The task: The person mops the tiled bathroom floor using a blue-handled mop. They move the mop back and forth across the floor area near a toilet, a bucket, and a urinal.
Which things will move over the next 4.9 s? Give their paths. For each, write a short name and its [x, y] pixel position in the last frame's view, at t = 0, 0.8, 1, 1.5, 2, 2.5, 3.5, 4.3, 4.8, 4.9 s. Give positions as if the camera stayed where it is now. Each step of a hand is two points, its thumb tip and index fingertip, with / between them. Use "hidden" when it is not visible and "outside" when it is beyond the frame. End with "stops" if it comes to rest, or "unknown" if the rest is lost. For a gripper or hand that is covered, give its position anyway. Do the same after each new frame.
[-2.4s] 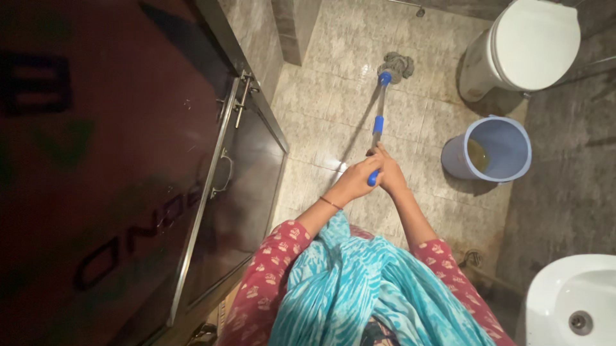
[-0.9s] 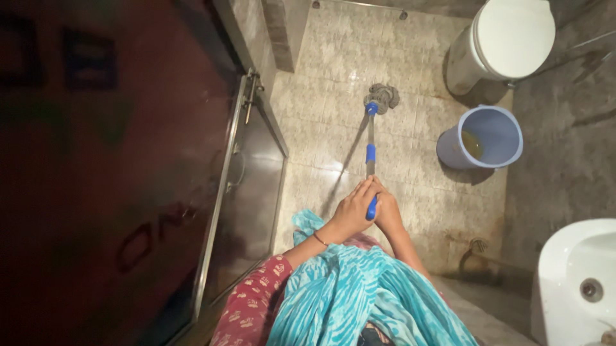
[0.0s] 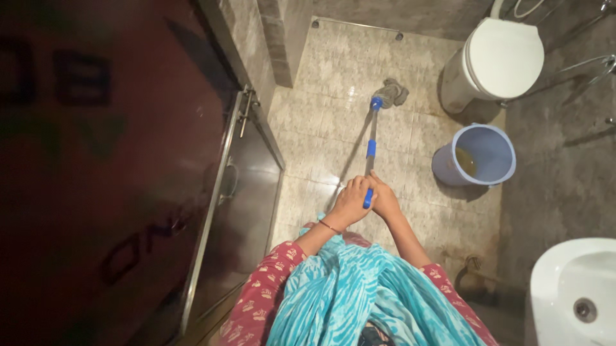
blue-handled string mop: [372, 143] [372, 153] [372, 150] [380, 138] [379, 148] [379, 167] [386, 138] [391, 163] [385, 174] [385, 172]
left hand: [376, 197]/[369, 186] [377, 201]/[373, 188] [377, 194]/[372, 184] [381, 190]/[376, 176] [376, 199]/[373, 187] [377, 222]/[374, 209] [380, 189]/[377, 177] [378, 215]/[375, 200] [379, 229]/[378, 212] [379, 225]/[377, 210]
right hand: [362, 189]/[363, 179] [363, 200]/[368, 188] [363, 194]/[366, 185] [368, 182]/[369, 171] [364, 193]/[366, 181] [365, 216]/[370, 202] [368, 185]/[370, 171] [365, 209]/[368, 194] [367, 220]/[369, 209] [367, 215]/[369, 202]

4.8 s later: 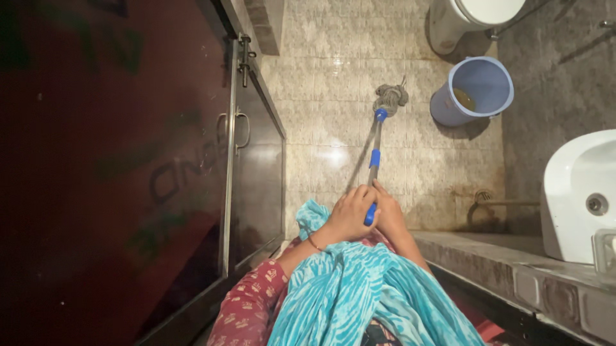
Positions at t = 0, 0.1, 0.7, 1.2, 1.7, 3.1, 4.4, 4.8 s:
blue-handled string mop: [376, 153] [375, 150] [372, 123] [374, 118] [353, 128] [336, 126] [350, 134] [363, 151]
left hand: [378, 214]/[375, 197] [378, 209]/[373, 194] [370, 178]/[366, 163] [370, 167]/[365, 155] [351, 178]/[346, 167] [353, 177]/[349, 168] [368, 195]/[361, 181] [376, 215]/[370, 200]
right hand: [365, 203]/[366, 190] [365, 198]/[364, 184] [360, 172]/[359, 159] [360, 164]/[358, 154] [343, 175]/[340, 163] [340, 168]/[337, 162] [354, 180]/[350, 168] [362, 202]/[359, 188]

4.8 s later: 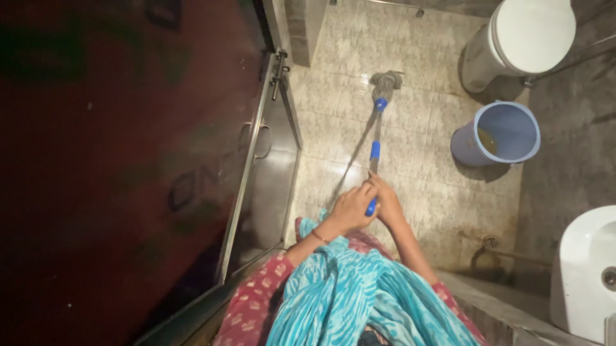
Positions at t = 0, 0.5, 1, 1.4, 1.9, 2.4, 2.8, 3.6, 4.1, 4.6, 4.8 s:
blue-handled string mop: [376, 144] [381, 134] [390, 100] [390, 102] [384, 131] [387, 121] [385, 96] [394, 103] [398, 123] [399, 95] [400, 82]
left hand: [378, 207]/[375, 191] [382, 191]/[380, 179] [389, 152]/[389, 140] [386, 158]/[386, 147] [388, 192]/[388, 181] [394, 178]/[394, 166] [391, 153]/[390, 141] [391, 169]/[392, 155] [395, 190]/[395, 179] [396, 155]/[397, 143] [395, 142]/[394, 130]
right hand: [367, 195]/[366, 181] [371, 181]/[370, 170] [380, 145]/[378, 137] [378, 149]/[377, 143] [377, 179]/[375, 168] [382, 166]/[380, 157] [381, 139]/[379, 133] [382, 152]/[383, 144] [386, 173]/[384, 164] [386, 142]/[387, 134] [385, 127]/[385, 120]

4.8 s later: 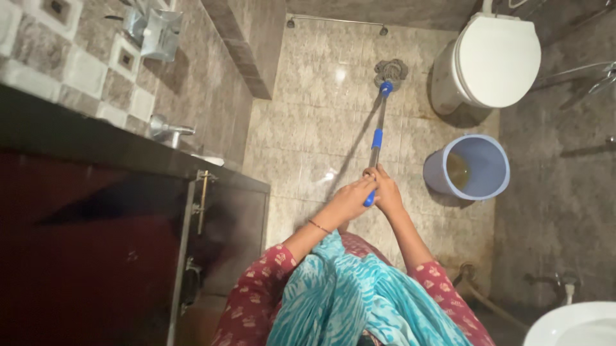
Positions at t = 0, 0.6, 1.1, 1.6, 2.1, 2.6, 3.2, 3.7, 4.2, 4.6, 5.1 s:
blue-handled string mop: [378, 134] [382, 119] [385, 171] [388, 179] [387, 135] [389, 128] [390, 191] [395, 192] [399, 135] [405, 106] [394, 148]
left hand: [378, 200]/[375, 185] [377, 187]/[377, 171] [386, 245]/[386, 229] [388, 254]/[386, 243] [381, 201]/[380, 188] [383, 195]/[382, 180] [390, 275]/[384, 256] [390, 265]/[386, 256] [391, 202]/[389, 190] [392, 164]/[390, 156] [386, 222]/[384, 209]
right hand: [366, 181]/[366, 172] [368, 168]/[368, 162] [373, 226]/[374, 214] [376, 232]/[375, 220] [372, 184]/[371, 178] [374, 179]/[373, 169] [373, 248]/[374, 231] [376, 246]/[375, 233] [378, 189]/[375, 180] [380, 159]/[379, 148] [373, 204]/[373, 193]

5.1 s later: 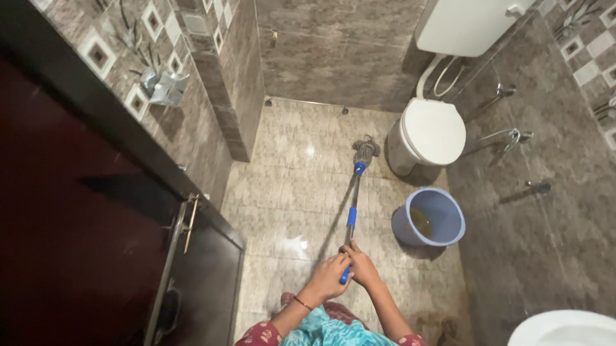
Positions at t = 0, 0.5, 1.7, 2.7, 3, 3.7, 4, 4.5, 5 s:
blue-handled string mop: [353, 210] [355, 248] [359, 210] [363, 264] [365, 245] [359, 213] [361, 230] [367, 272] [367, 256]
left hand: [352, 275]/[350, 263] [362, 316]/[359, 306] [358, 266]/[354, 257] [372, 334]/[370, 324] [371, 306]/[370, 295] [359, 269]/[354, 260] [362, 295]/[356, 283] outside/[370, 333] [370, 326]/[367, 314]
right hand: [342, 262]/[340, 252] [350, 299]/[348, 285] [348, 256]/[347, 246] [358, 310]/[359, 293] [357, 288]/[357, 275] [345, 259]/[346, 248] [348, 280]/[349, 266] [358, 323]/[356, 306] [355, 303]/[355, 290]

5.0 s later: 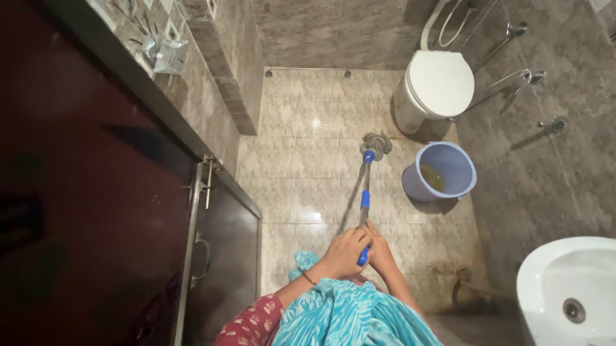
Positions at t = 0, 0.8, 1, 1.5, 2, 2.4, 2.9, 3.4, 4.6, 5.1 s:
blue-handled string mop: [366, 196] [353, 160] [355, 173] [365, 199] [358, 195] [353, 175] [352, 181] [363, 199] [366, 175] [360, 189]
left hand: [371, 255]/[368, 245] [357, 211]/[355, 200] [360, 232]/[360, 217] [373, 263]/[369, 249] [366, 251]/[362, 242] [357, 227]/[355, 220] [354, 230]/[351, 222] [363, 253]/[359, 241] [370, 224]/[369, 215] [357, 236]/[354, 225]
right hand: [358, 241]/[357, 230] [346, 205]/[346, 194] [350, 222]/[347, 212] [359, 251]/[358, 233] [353, 241]/[353, 230] [345, 221]/[345, 212] [347, 224]/[344, 212] [353, 247]/[349, 229] [360, 211]/[360, 198] [351, 226]/[349, 214]

